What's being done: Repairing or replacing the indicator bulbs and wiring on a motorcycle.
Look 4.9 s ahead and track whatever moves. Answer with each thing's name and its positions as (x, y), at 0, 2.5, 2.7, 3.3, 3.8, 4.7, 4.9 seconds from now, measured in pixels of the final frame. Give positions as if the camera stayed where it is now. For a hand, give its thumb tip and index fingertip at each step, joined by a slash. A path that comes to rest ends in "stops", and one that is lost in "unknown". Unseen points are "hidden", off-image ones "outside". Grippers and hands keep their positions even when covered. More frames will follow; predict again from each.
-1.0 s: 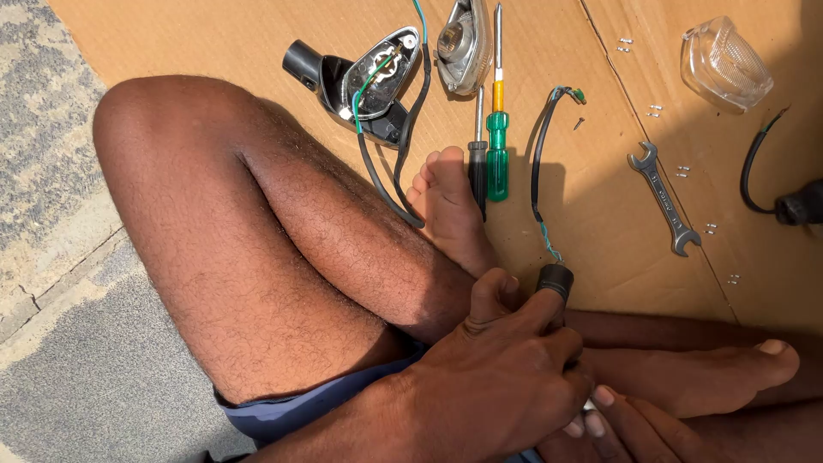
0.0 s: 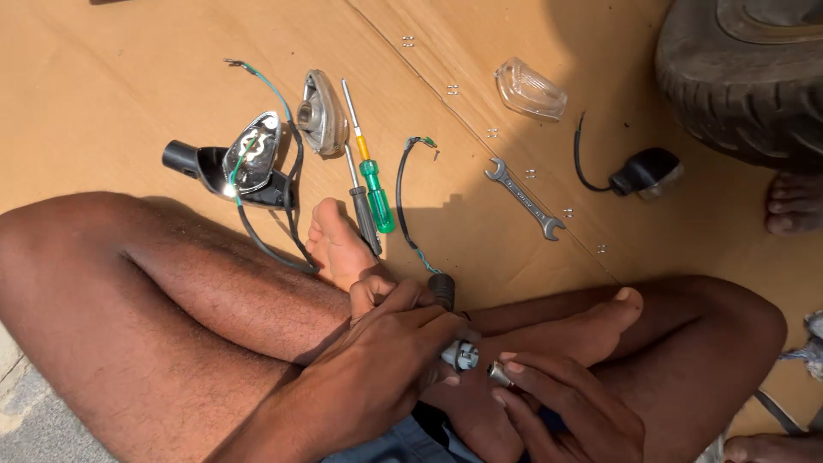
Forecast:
black indicator with exposed white bulb socket and wire: (445, 322) hidden (485, 243) stops
black indicator housing with ribbed stalk: hidden outside outside outside (681, 459) (321, 360) (327, 373)
clear indicator lens with chrome reflector: hidden outside outside outside (702, 439) (294, 301) (300, 316)
amber bulb with metal base: (502, 374) hidden hidden hidden hidden outside outside
right hand: (505, 394)/(514, 366) outside outside outside (644, 459)/(604, 437) (573, 224)/(582, 208) (527, 187)/(523, 184)

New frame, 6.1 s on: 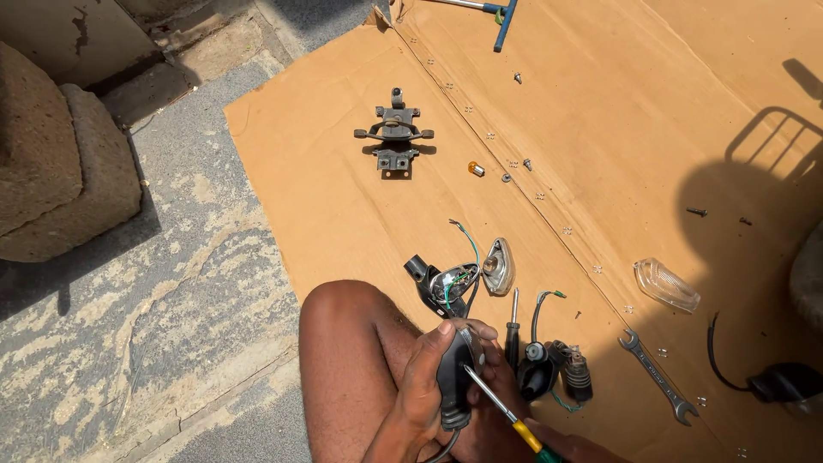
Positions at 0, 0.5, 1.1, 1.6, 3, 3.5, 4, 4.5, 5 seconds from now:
black indicator housing with ribbed stalk: (454, 373) (473, 375) (474, 379) (472, 378) (482, 382) (485, 373) (479, 369) (476, 369) (489, 344)
clear indicator lens with chrome reflector: (473, 347) (487, 353) (495, 353) (493, 355) (507, 361) (506, 350) (500, 350) (501, 351) (513, 330)
green and yellow screwdriver: hidden hidden (560, 425) (569, 402) (570, 409) (566, 400) (562, 400) (563, 395) (571, 382)
left hand: (441, 322)/(488, 336) (457, 328)/(500, 347) (457, 319)/(508, 351) (461, 314)/(501, 349) (476, 313)/(518, 359) (469, 302)/(519, 348) (464, 298)/(515, 346) (480, 301)/(513, 350) (498, 277)/(510, 300)

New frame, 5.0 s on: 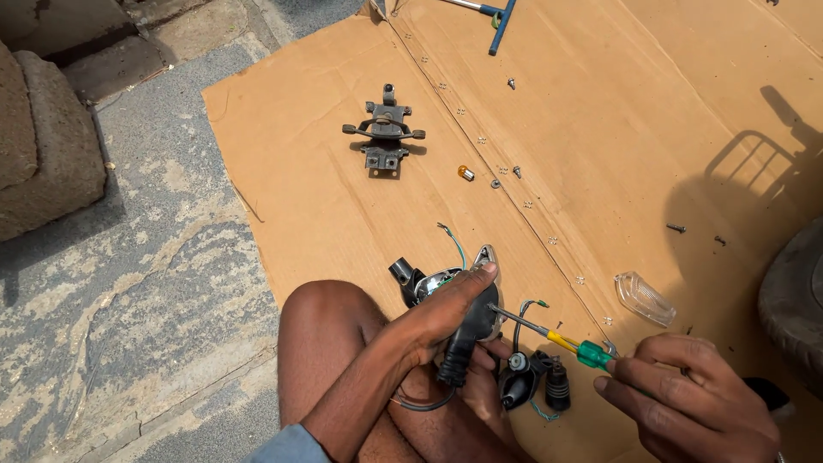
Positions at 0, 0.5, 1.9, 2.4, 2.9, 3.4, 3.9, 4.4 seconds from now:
black indicator housing with ribbed stalk: (472, 328) (476, 326) (492, 299) (496, 314) (472, 302) (469, 295) (430, 234) (241, 257)
clear indicator lens with chrome reflector: (496, 315) hidden hidden hidden (497, 288) (513, 283) (484, 241) (283, 245)
dark amber bulb with metal base: hidden hidden hidden hidden hidden (486, 280) (436, 223) (234, 243)
green and yellow screwdriver: (566, 343) (584, 340) (422, 250) stops
left hand: (486, 262)/(495, 288) (489, 254)/(500, 293) (498, 274)/(498, 267) (500, 265)/(502, 283) (479, 243)/(487, 282) (488, 232)/(474, 276) (415, 172)/(435, 218) (197, 218)/(238, 244)
right hand: (613, 399)/(604, 364) (618, 383)/(615, 354) (506, 302)/(506, 300) (509, 325)/(522, 317) (512, 299)/(507, 278) (510, 291)/(512, 276) (503, 238)/(484, 236) (288, 241)/(293, 239)

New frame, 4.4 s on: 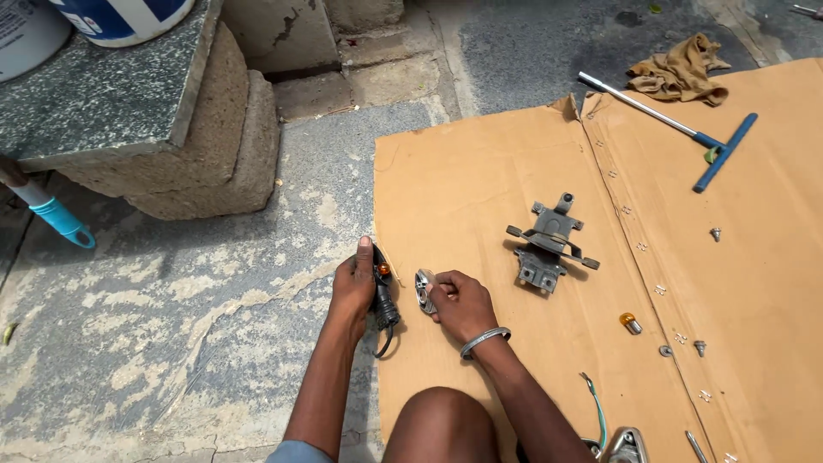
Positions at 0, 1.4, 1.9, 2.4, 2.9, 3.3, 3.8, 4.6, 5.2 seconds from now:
black indicator housing with ribbed stalk: (383, 286) (431, 335) (435, 337) (449, 345) (451, 347) (459, 348) (466, 338) (477, 339) (477, 368)
clear indicator lens with chrome reflector: (426, 291) (414, 263) stops
dark amber bulb with metal base: (383, 270) (440, 329) (443, 329) (455, 334) (465, 342) (471, 342) (479, 334) (493, 335) (497, 349)
left hand: (365, 239)/(383, 271) (424, 285)/(430, 317) (430, 283)/(442, 327) (445, 286)/(452, 326) (454, 290)/(454, 335) (474, 292)/(459, 340) (471, 284)/(456, 331) (483, 289)/(468, 333) (507, 301)/(488, 347)
right hand: (429, 286)/(430, 284) (440, 339)/(441, 318) (446, 340)/(444, 317) (461, 345)/(453, 320) (468, 355)/(465, 335) (467, 352)/(468, 341) (478, 338)/(483, 318) (484, 347)/(484, 330) (497, 360)/(500, 338)

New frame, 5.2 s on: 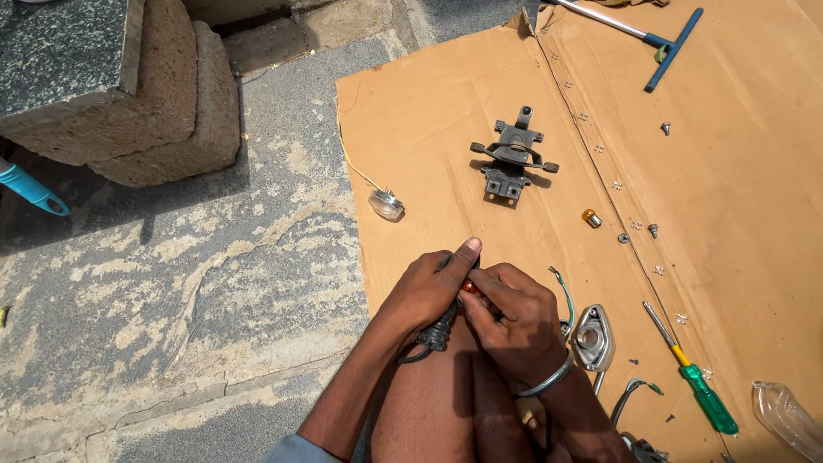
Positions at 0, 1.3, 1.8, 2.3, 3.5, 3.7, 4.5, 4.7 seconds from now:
black indicator housing with ribbed stalk: (453, 306) (464, 319) (474, 319) (485, 323) (494, 336) (490, 339) (498, 347) (505, 353)
dark amber bulb with metal base: (469, 286) (489, 300) (491, 312) (495, 317) (499, 348) (494, 352) (504, 353) (506, 359)
left hand: (475, 239)/(462, 287) (486, 256)/(486, 306) (487, 256)/(477, 301) (491, 260)/(478, 305) (477, 279)/(506, 319) (476, 281)/(506, 327) (488, 287)/(501, 333) (493, 294)/(501, 345)
right hand: (469, 294)/(470, 273) (485, 315)/(485, 297) (490, 325)/(494, 297) (497, 327)/(495, 302) (492, 353)/(509, 328) (493, 360)/(507, 328) (504, 366)/(514, 336) (506, 368)/(516, 337)

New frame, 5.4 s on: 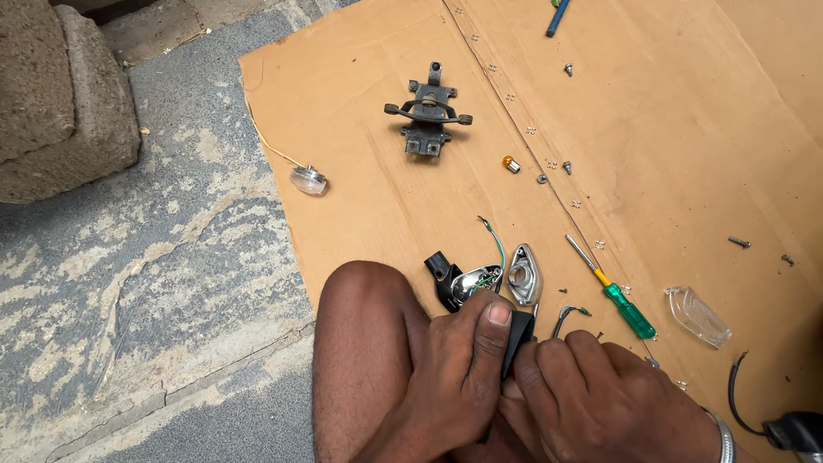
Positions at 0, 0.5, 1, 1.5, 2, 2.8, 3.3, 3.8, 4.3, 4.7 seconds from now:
black indicator with exposed white bulb socket and wire: (580, 396) (580, 396) (580, 396) (580, 396) (580, 396) (613, 405) (613, 397) (616, 400) (632, 360) (633, 367)
black indicator housing with ribbed stalk: (514, 345) (525, 351) (505, 358) (344, 216) (333, 199) stops
dark amber bulb with metal base: (497, 356) (529, 376) (544, 376) (660, 442) outside (624, 425) (638, 433) (634, 443) outside outside
left hand: (499, 302)/(504, 331) (509, 308)/(518, 335) (482, 302)/(501, 340) (376, 194)/(345, 189) (430, 234)/(413, 197) (599, 427)/(614, 390) (608, 425)/(625, 394) (609, 433)/(625, 407) (615, 441)/(635, 412) (609, 453)/(627, 426)
right hand: (524, 371)/(550, 357) (526, 395)/(554, 378) (538, 392)/(556, 375) (660, 455)/(656, 428) outside/(639, 452) (613, 441)/(623, 416) (628, 449)/(644, 423) (640, 461)/(649, 432) outside outside

